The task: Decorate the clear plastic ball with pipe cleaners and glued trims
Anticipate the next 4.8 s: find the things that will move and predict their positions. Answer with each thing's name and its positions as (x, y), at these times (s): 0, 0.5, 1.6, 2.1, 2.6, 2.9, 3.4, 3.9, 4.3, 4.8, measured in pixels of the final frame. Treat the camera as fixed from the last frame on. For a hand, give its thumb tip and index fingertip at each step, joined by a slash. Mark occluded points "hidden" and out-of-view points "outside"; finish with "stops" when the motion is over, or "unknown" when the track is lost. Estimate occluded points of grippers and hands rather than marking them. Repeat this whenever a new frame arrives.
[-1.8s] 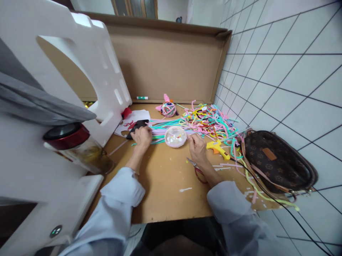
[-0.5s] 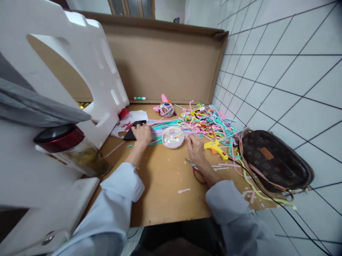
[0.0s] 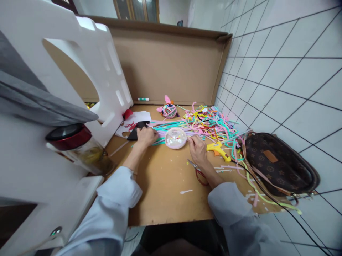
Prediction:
light blue pipe cleaner: hidden hidden hidden hidden (174, 95) (172, 124) (180, 131) (180, 131) (181, 118) (182, 117)
left hand: (157, 133)/(157, 134) (158, 126)/(157, 127) (162, 125)/(162, 125) (162, 126)/(161, 126) (152, 105)/(152, 105) (163, 125)/(164, 126) (163, 132)/(165, 132) (164, 132)/(165, 132) (170, 129)/(168, 135) (175, 136)/(173, 135)
right hand: (189, 138)/(187, 144) (186, 139)/(185, 139) (178, 147)/(176, 145) (179, 147)/(177, 148) (180, 147)/(179, 147) (181, 146)/(179, 147) (194, 138)/(194, 132) (196, 137)/(195, 138) (193, 133)/(196, 140) (186, 142)/(186, 142)

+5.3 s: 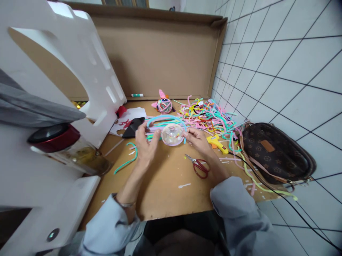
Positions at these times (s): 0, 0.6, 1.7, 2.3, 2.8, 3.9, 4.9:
light blue pipe cleaner: (167, 117) (166, 129) (164, 145) (140, 143) (165, 148) (159, 141) (171, 136)
left hand: (159, 130)/(152, 124) (150, 134)/(140, 119) (172, 141)/(174, 140) (151, 133)/(151, 143) (169, 140)/(172, 138) (154, 136)/(154, 141) (166, 139)/(168, 140)
right hand: (182, 132)/(185, 140) (181, 138)/(186, 144) (184, 130)/(183, 132) (185, 130)/(180, 133) (179, 137)/(172, 137) (178, 139)/(177, 140) (180, 140)/(175, 139)

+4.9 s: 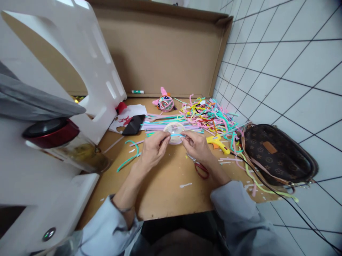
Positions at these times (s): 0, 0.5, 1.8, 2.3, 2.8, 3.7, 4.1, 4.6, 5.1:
light blue pipe cleaner: (174, 135) (173, 135) (177, 142) (178, 142) (178, 142) (179, 140) (179, 139) (175, 134) (176, 132)
left hand: (169, 138)/(171, 139) (169, 139)/(171, 134) (168, 139)/(172, 140) (169, 138)/(173, 139) (171, 137)/(174, 138) (177, 143)/(174, 140) stops
right hand: (183, 139)/(178, 138) (184, 142)/(182, 143) (187, 138)/(188, 138) (187, 138)/(188, 138) (187, 138)/(188, 138) (189, 137)/(190, 137) (189, 135)/(189, 136) (173, 142)/(174, 146) (175, 141)/(178, 145)

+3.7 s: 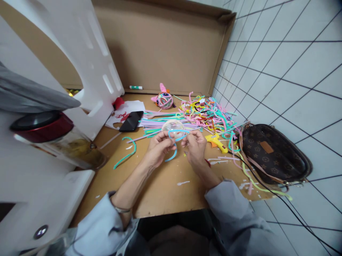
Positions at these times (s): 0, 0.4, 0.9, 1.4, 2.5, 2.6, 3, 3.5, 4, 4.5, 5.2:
light blue pipe cleaner: (178, 138) (178, 137) (174, 131) (175, 130) (178, 129) stops
left hand: (176, 141)/(173, 137) (177, 141)/(173, 136) (175, 139)/(170, 133) (176, 138)/(173, 134) (175, 133)/(173, 138) (176, 134)/(173, 138) (178, 135)/(176, 139) (175, 135)/(173, 141) (176, 136)/(175, 141) (176, 138)/(175, 139) (173, 137)/(173, 140)
right hand: (188, 135)/(189, 135) (188, 133)/(188, 133) (172, 139)/(173, 143) (174, 138)/(177, 142) (175, 137)/(178, 141) stops

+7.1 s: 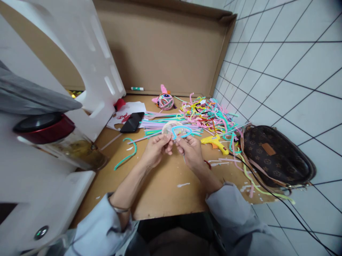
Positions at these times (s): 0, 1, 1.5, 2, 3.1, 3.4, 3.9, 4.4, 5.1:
light blue pipe cleaner: (181, 132) (180, 135) (180, 133) (175, 133) (173, 130) (173, 131) (181, 143) (184, 155) (186, 153)
left hand: (176, 136)/(172, 144) (179, 138)/(173, 143) (177, 138)/(175, 143) (171, 137)/(170, 140) (170, 136)/(167, 140) (168, 136)/(165, 141) (173, 148)/(169, 152) (174, 159)/(172, 162) (176, 157)/(175, 160)
right hand: (175, 138)/(178, 140) (174, 141)/(175, 144) (175, 138)/(178, 143) (174, 139)/(175, 141) (173, 142)/(173, 143) (177, 141)/(173, 141) (186, 137)/(180, 137) (183, 139)/(179, 142) (185, 137)/(181, 140)

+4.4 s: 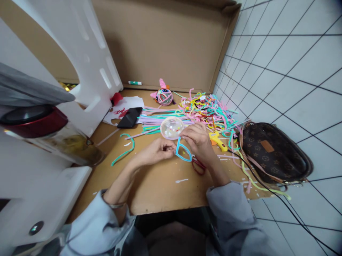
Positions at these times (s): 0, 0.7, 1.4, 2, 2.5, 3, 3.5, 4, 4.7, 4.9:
light blue pipe cleaner: (183, 151) (185, 149) (185, 146) (181, 131) (182, 131) (183, 131) (181, 134) stops
left hand: (173, 155)/(171, 158) (175, 153)/(174, 156) (179, 148)/(173, 151) (174, 135)/(172, 139) (177, 137)/(173, 141) (177, 135)/(173, 136) (172, 134)/(175, 131) (173, 136)/(175, 133) (172, 135)/(172, 135) (172, 135)/(172, 135)
right hand: (182, 135)/(178, 138) (184, 133)/(180, 136) (184, 133)/(181, 133) (175, 140)/(172, 130) (175, 137)/(175, 135) (176, 136)/(177, 135) (174, 139)/(174, 140) (175, 139)/(174, 144) stops

